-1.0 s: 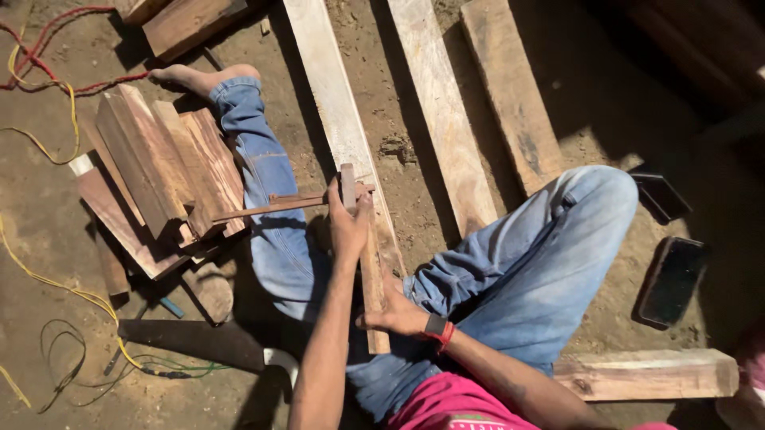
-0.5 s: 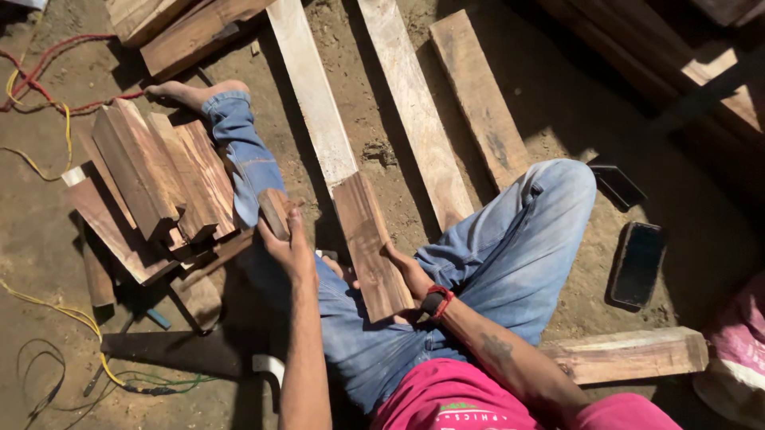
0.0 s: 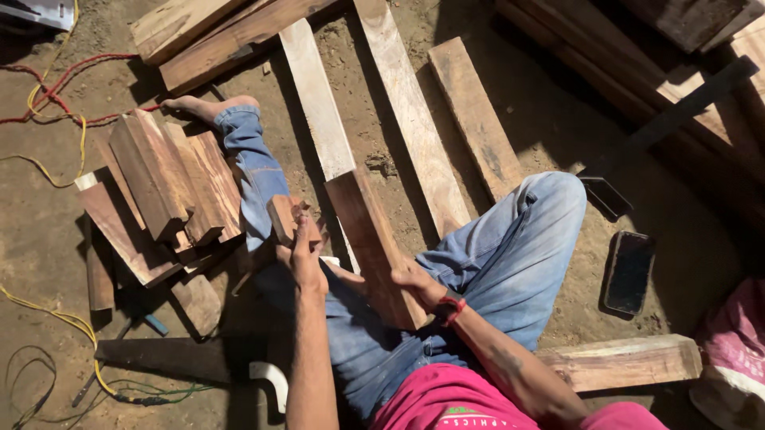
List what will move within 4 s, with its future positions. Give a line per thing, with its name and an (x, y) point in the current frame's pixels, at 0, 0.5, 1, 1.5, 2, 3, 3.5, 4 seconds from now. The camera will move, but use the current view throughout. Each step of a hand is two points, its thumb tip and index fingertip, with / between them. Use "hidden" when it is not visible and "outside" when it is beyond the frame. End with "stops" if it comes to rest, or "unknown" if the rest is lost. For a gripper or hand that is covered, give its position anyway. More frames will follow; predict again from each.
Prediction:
wooden marking gauge: (285, 222) (277, 216) (313, 274) (337, 254) (348, 275) (343, 235) (345, 220) (347, 276)
short reddish-brown wooden board: (374, 248) (348, 244) (362, 244) (376, 216) (381, 223) stops
left hand: (303, 221)/(293, 213) (282, 231)/(286, 210) (353, 284)/(338, 267) (389, 251)/(341, 239) (392, 274)/(367, 255) (389, 237)/(370, 223) (379, 218)/(361, 196) (390, 278)/(366, 253)
right hand: (398, 275)/(376, 253) (372, 303)/(364, 227) (366, 234)/(355, 225) (390, 234)/(370, 244) (392, 236)/(371, 247) (379, 246)/(361, 249) (386, 235)/(368, 233) (386, 244)/(369, 252)

